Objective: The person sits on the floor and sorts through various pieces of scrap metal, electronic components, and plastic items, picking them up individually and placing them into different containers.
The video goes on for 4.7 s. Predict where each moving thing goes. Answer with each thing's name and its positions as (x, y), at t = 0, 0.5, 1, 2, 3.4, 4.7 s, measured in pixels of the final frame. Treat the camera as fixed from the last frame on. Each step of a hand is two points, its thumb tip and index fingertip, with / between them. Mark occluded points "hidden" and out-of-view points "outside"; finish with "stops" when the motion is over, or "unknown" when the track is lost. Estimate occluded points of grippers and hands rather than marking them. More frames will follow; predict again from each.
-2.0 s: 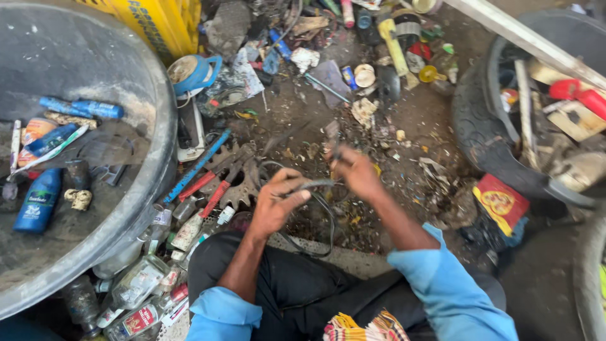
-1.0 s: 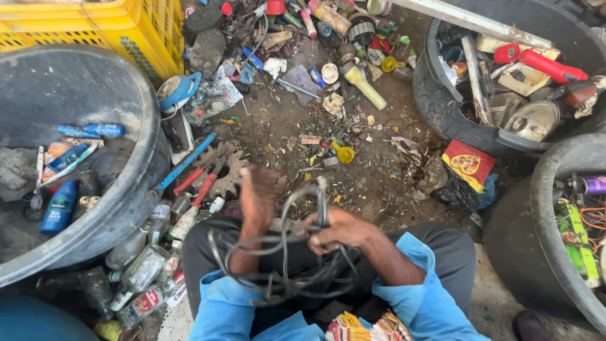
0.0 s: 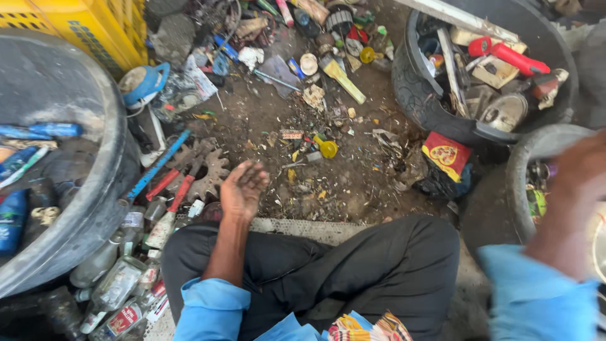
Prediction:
black tangled cable: (501, 150) (558, 172) hidden hidden hidden hidden
pale yellow flashlight: (343, 81) (343, 81) (336, 77) (250, 155) (131, 125) (131, 125)
long black plastic strip: hidden hidden hidden hidden (259, 45) (154, 124)
dark flat metal plate: (330, 74) (330, 74) (330, 74) (330, 74) (330, 74) (292, 65)
translucent grey plastic sheet: (278, 75) (278, 75) (278, 75) (278, 75) (278, 75) (264, 95)
teal striped pen: (276, 81) (276, 81) (276, 81) (276, 81) hidden (266, 101)
white cup with red stripe: (309, 63) (309, 63) (309, 63) (309, 63) (309, 63) (282, 80)
left hand: (244, 165)/(250, 163) (260, 156)/(260, 154) (267, 159)/(264, 155) (176, 160)/(179, 156) (221, 146)/(223, 147) (227, 155)/(230, 154)
right hand: (537, 141)/(548, 132) (546, 179)/(557, 185) (345, 104)/(357, 85) (250, 177)/(254, 174) (262, 68)/(273, 63) (301, 66)/(288, 62)

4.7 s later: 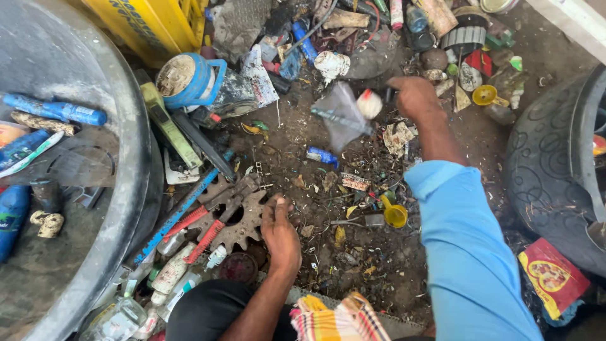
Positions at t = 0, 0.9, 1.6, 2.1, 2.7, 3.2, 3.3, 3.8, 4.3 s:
dark flat metal plate: (390, 91) (423, 124) (397, 132) (375, 159) (446, 203) (428, 218) stops
translucent grey plastic sheet: (341, 114) (297, 180) stops
teal striped pen: (341, 120) (309, 147) (309, 147) hidden hidden hidden hidden hidden hidden
white cup with red stripe: (369, 103) (355, 149) (355, 149) (367, 178) (391, 217) stops
left hand: (280, 202)/(283, 195) (283, 203)/(287, 198) (278, 201)/(282, 196) (283, 196)/(289, 194) (286, 200)/(292, 198) (283, 199)/(290, 196) (283, 196)/(291, 196) (281, 192)/(289, 194) (285, 206)/(292, 210)
right hand: (403, 95)/(386, 83) (449, 118)/(437, 112) (420, 147)/(411, 133) (380, 169)/(371, 164) (443, 234)/(451, 223) (383, 198)/(399, 195) (380, 199)/(391, 193) (419, 216)/(415, 215) (458, 287)/(465, 272)

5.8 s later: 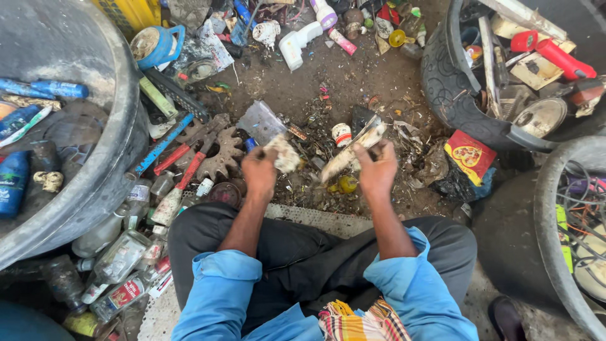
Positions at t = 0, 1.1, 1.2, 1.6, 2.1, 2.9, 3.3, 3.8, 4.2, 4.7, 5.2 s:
translucent grey plastic sheet: (261, 123) (261, 123) (261, 123) (255, 128) (278, 138) (273, 139) (251, 126) hidden hidden hidden hidden
teal striped pen: hidden hidden hidden hidden hidden (268, 137) (243, 142) hidden hidden hidden hidden
small blue bottle: (251, 145) (251, 145) (251, 145) (251, 145) (251, 145) (251, 145) (251, 145) (251, 145) (251, 145) (272, 146) hidden
left hand: (273, 149)/(272, 149) (200, 148)/(202, 148) (199, 143)/(202, 144) (209, 139)/(208, 139) (264, 147)/(260, 140) (269, 144)/(264, 143) (247, 136)/(238, 131) outside (207, 134)/(216, 132) (196, 134)/(205, 134) (203, 132)/(213, 136)
right hand: (352, 149)/(363, 141) (244, 157)/(250, 151) (258, 163)/(263, 143) (272, 124)/(272, 111) (294, 145)/(299, 137) (285, 165)/(292, 156) (314, 183)/(319, 174) (298, 176)/(302, 171) (270, 175)/(274, 159) (266, 151)/(270, 144) (335, 169)/(356, 170)

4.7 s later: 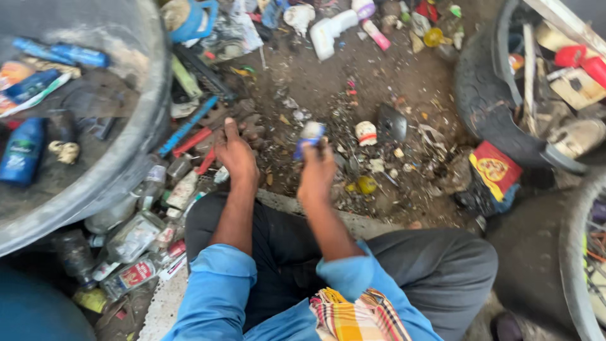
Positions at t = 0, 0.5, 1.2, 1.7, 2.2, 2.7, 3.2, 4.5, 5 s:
dark flat metal plate: (391, 123) (391, 123) (391, 123) (391, 123) (391, 123) (391, 123) (406, 124) (414, 125) (423, 112)
white cup with red stripe: (365, 134) (365, 134) (365, 134) (365, 134) (365, 134) (365, 134) (375, 137) (530, 189) (530, 189)
small yellow funnel: (365, 185) (363, 187) (372, 162) hidden hidden hidden hidden hidden hidden
left hand: (228, 122)/(236, 123) (235, 121)/(243, 126) (253, 121)/(263, 129) (248, 125)/(257, 130) (248, 124)/(258, 130) (303, 148)/(299, 146) (294, 149)/(290, 146) stops
right hand: (298, 148)/(302, 140) (362, 172)/(382, 175) (370, 167)/(386, 154) (282, 191)/(282, 169) (355, 179)/(356, 169) (340, 170)/(340, 163) (387, 134)/(385, 128) (415, 136)/(420, 137) (439, 128)/(436, 129)

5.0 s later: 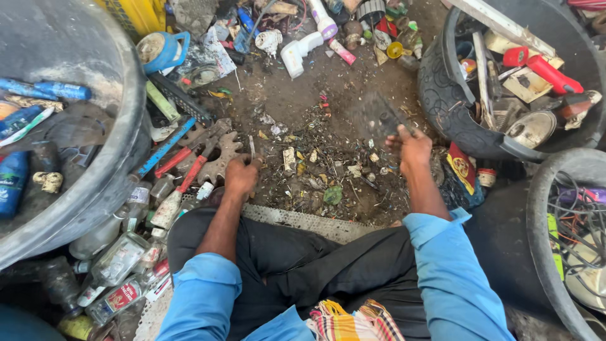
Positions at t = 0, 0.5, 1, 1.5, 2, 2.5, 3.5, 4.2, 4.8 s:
dark flat metal plate: (381, 117) (443, 121) hidden hidden hidden hidden hidden hidden hidden
small cream block: (374, 157) (374, 157) (374, 157) (374, 159) (374, 162) (379, 187) (375, 179) (327, 182) (205, 120)
thin grey stick: (252, 146) (254, 146) (251, 146) (255, 144) (253, 146) (249, 150) (250, 151) (265, 156) hidden
left hand: (259, 160)/(258, 162) (260, 159)/(259, 163) (260, 159)/(258, 161) (261, 156)/(259, 158) (259, 160)/(257, 161) (255, 164)/(253, 163) (256, 162)/(258, 163) (275, 165)/(280, 157) (216, 155)/(213, 154)
right hand: (397, 130)/(395, 132) (460, 147)/(452, 146) (374, 158)/(380, 152) (368, 170)/(368, 160) (381, 145)/(373, 150) (396, 153)/(387, 156) (400, 169)/(384, 165) (327, 168)/(326, 164) (248, 105)/(239, 95)

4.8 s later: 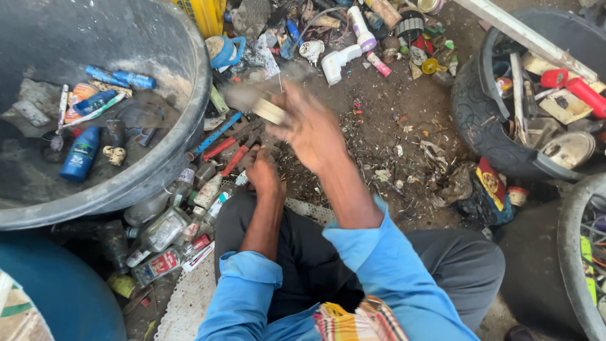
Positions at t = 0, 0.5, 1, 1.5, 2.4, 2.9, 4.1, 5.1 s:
dirty cream rectangular piece: (325, 160) (325, 160) (320, 165) hidden hidden hidden hidden (299, 163)
cream oval lid: hidden hidden hidden hidden hidden (341, 109) (304, 97) hidden
left hand: (263, 148)/(261, 147) (290, 141)/(289, 141) (291, 144)/(291, 147) (297, 149)/(297, 151) (285, 142)/(280, 141) (295, 146)/(293, 147) (277, 142)/(273, 142) (299, 145)/(297, 145)
right hand: (307, 103)/(299, 94) (364, 182)/(376, 168) (321, 167)/(324, 166) (337, 157)/(336, 148) (311, 169)/(318, 160) (319, 181)/(318, 170) (303, 115)/(322, 103) (379, 173)/(393, 156)

